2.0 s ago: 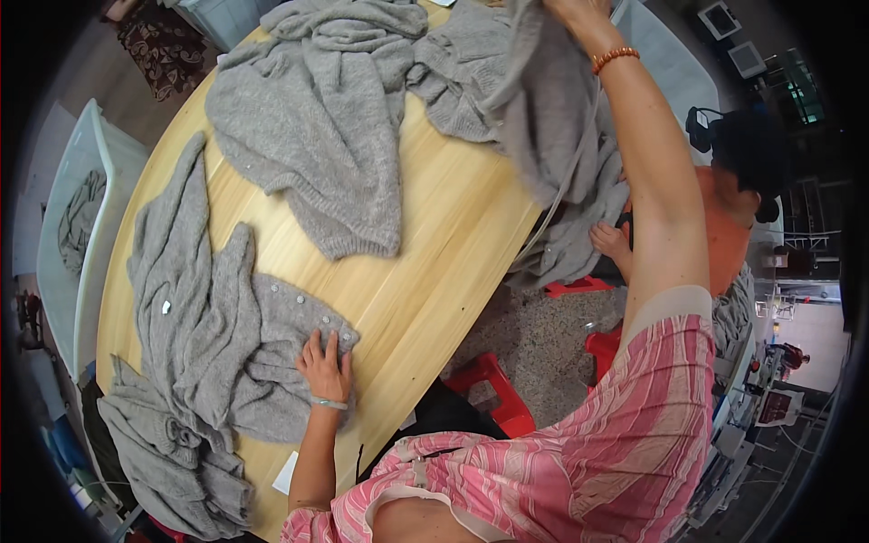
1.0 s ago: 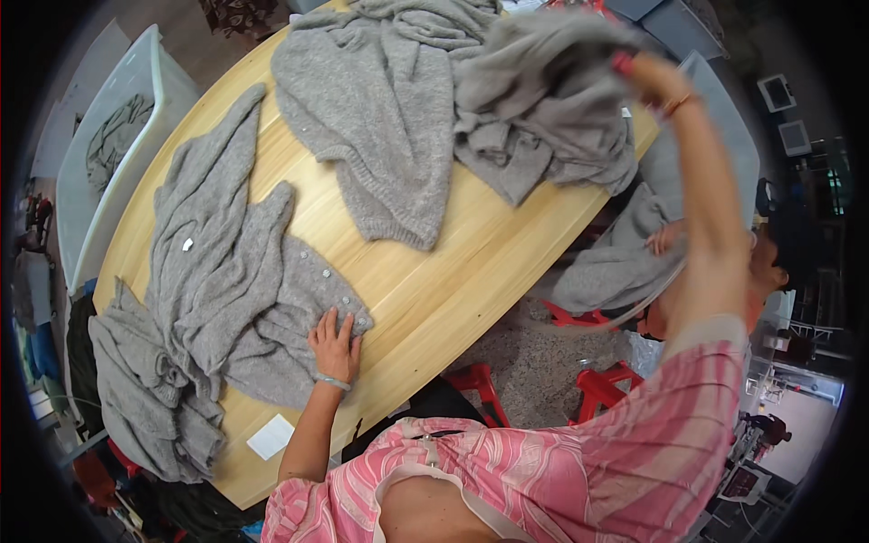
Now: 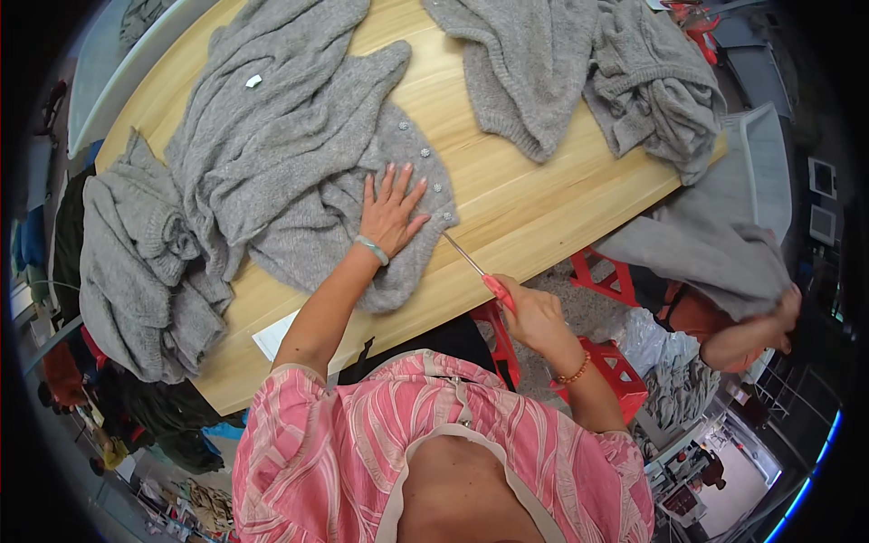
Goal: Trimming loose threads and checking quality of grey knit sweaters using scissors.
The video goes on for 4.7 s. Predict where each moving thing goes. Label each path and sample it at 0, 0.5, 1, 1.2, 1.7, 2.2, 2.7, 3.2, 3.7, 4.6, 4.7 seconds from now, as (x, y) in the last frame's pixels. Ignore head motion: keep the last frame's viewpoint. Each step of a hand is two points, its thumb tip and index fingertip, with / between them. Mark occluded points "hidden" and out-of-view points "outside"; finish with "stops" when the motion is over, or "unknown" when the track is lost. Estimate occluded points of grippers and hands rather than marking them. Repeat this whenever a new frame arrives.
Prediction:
red air blow gun with metal nozzle: (497, 289) (494, 273) (490, 198) (489, 179) (508, 227) (431, 255) (414, 290) (345, 238) (233, 204) (473, 59) (469, 61)
grey knit cardigan with white tag: (306, 149) (304, 146) (313, 137) (313, 134) (298, 158) (289, 176) (261, 176) (303, 173) (290, 174) (270, 183) (270, 183)
left hand: (422, 214)/(420, 182) (427, 218)/(430, 184) (442, 154)/(428, 111) (447, 154)/(437, 111) (449, 174)/(439, 138) (202, 244)/(187, 234) (480, 219)/(496, 203) (255, 268)/(245, 263) (370, 281)/(357, 259) (279, 287)/(245, 277) (278, 283)/(242, 273)
right hand: (509, 298)/(504, 271) (500, 287)/(497, 261) (497, 215)/(497, 191) (496, 198)/(498, 181) (502, 246)/(500, 219) (433, 268)/(423, 240) (417, 305)/(411, 285) (353, 253)/(337, 225) (254, 222)/(240, 194) (467, 81)/(475, 69) (465, 83)/(474, 70)

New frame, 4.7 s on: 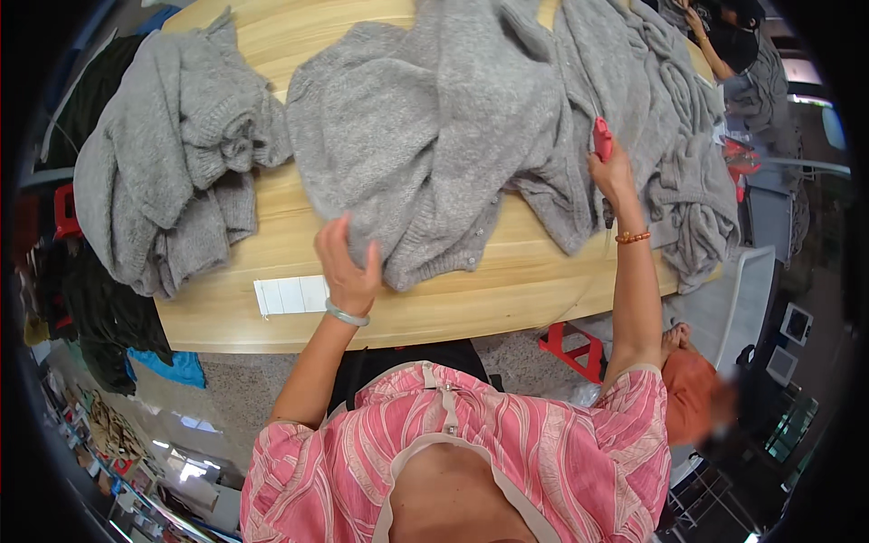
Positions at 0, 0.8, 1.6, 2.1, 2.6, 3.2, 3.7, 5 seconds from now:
red air blow gun with metal nozzle: (602, 138) (521, 133) (618, 222) (560, 284) (566, 273) (567, 258) (551, 235) (554, 256)
grey knit cardigan with white tag: (424, 143) (455, 163) (493, 149) (500, 154) (506, 145) (502, 140) (497, 133) (485, 145)
left hand: (373, 242)/(342, 213) (527, 289)/(542, 276) (530, 203)/(517, 189) (490, 195)/(491, 188) (499, 180)/(495, 170) (499, 185)/(500, 180) (490, 162)/(491, 157) (479, 143)/(481, 140)
right hand: (592, 153)/(600, 146) (506, 164)/(526, 124) (607, 227)/(614, 222) (556, 296)/(561, 275) (560, 282)/(567, 259) (565, 270)/(569, 253) (555, 250)/(558, 233) (556, 273)/(560, 258)

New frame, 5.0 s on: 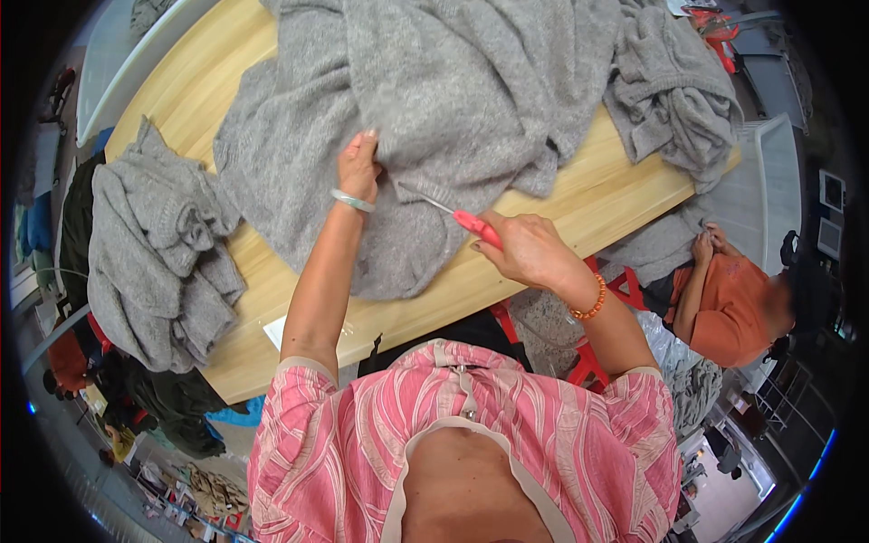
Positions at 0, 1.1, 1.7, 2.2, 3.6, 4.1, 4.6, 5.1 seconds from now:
red air blow gun with metal nozzle: (475, 227) (376, 341) hidden (165, 512) (515, 168) (552, 168) (526, 237) (307, 257)
grey knit cardigan with white tag: (387, 129) (335, 173) (257, 504) (180, 525) (388, 64) (426, 70) (360, 142) (330, 144)
left hand: (373, 134)/(380, 127) (379, 333)/(362, 315) unknown
right hand: (481, 247)/(487, 226) (391, 360)/(362, 329) unknown

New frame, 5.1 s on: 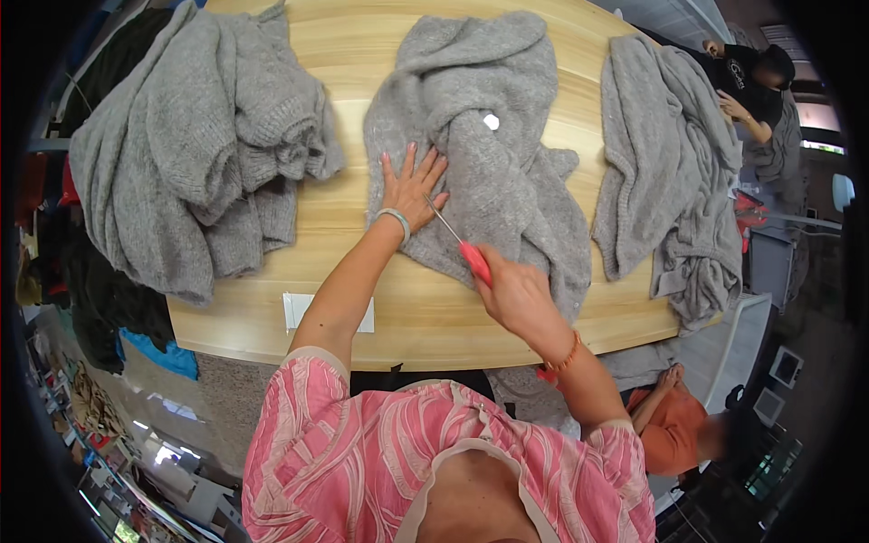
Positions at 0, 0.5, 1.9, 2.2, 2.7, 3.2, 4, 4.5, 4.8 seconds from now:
red air blow gun with metal nozzle: (475, 261) (418, 192) (440, 246) (446, 273) (600, 334) (594, 365) (600, 361) (576, 384) (562, 388)
grey knit cardigan with white tag: (482, 163) (463, 150) (468, 156) (489, 175) (526, 196) (511, 182) (498, 174) (478, 164) (462, 160)
left hand: (444, 195)/(442, 159) (433, 192)/(432, 157) (395, 232)/(395, 199) (396, 224)/(398, 193) (443, 241)/(467, 228) (572, 292)/(589, 268) (585, 283)/(600, 263) (532, 317)/(555, 297) (517, 322)/(539, 302)
right hand: (481, 279)/(483, 251) (420, 211)/(434, 202) (448, 263)/(458, 250) (459, 289)/(466, 279) (591, 340)/(599, 325) (592, 372)/(598, 360) (598, 372)/(601, 365) (571, 398)/(574, 390) (555, 406)/(562, 391)

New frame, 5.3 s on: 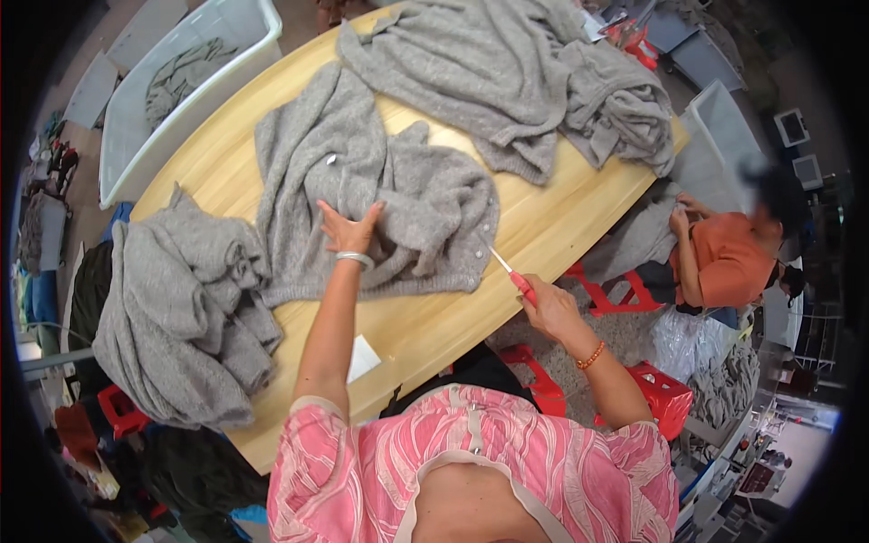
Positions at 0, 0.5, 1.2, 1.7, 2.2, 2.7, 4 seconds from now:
red air blow gun with metal nozzle: (521, 285) (521, 287) (619, 154) (650, 101) (563, 146) (524, 211) (525, 164)
grey knit cardigan with white tag: (373, 204) (438, 208) (679, 115) (632, 73) stops
grey knit cardigan: (462, 68) (462, 68) (462, 68) (449, 69) (398, 133) (361, 204) (363, 184)
left hand: (386, 213)/(319, 201) (471, 286)/(485, 242) (624, 120)/(639, 91) (508, 103)/(511, 90) (396, 274)/(391, 259) (459, 220)/(457, 198) (474, 151)/(469, 128)
right hand: (522, 297)/(525, 279) (516, 284)/(516, 269) (707, 135)/(709, 125) (648, 105)/(650, 97) (566, 155)/(566, 141) (525, 222)/(524, 202) (529, 174)/(528, 164)

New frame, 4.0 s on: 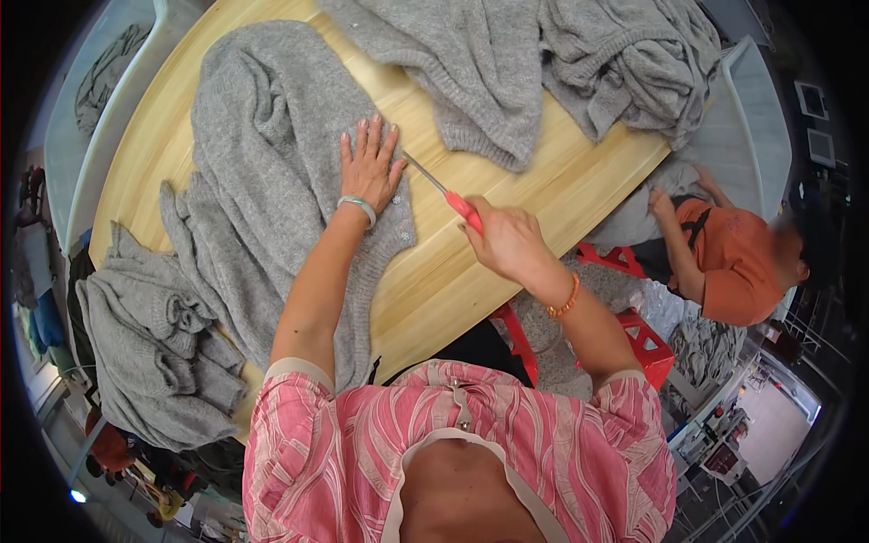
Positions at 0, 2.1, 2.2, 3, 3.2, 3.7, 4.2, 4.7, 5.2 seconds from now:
red air blow gun with metal nozzle: (463, 209) (278, 361) (269, 368) (336, 188) (333, 187) (332, 192) (304, 296) (293, 352) (275, 335)
grey knit cardigan: (285, 190) (243, 354) (241, 356) (323, 214) (322, 227) (292, 270) (290, 269) (275, 267) (275, 258)
left hand: (402, 161)/(392, 125) (292, 408)/(271, 407) (290, 409)/(268, 411) (312, 332)/(300, 320) (339, 326)/(339, 312) (296, 373)/(285, 363) (310, 327)/(288, 313) (315, 328)/(294, 311) (311, 320)/(293, 299)
right hand: (467, 229)/(470, 206) (287, 367)/(263, 354) (281, 373)/(257, 361) (334, 205)/(334, 181) (332, 207)/(333, 181) (331, 213)/(333, 189) (309, 298)/(284, 280) (303, 361)/(298, 345) (284, 345)/(281, 328)

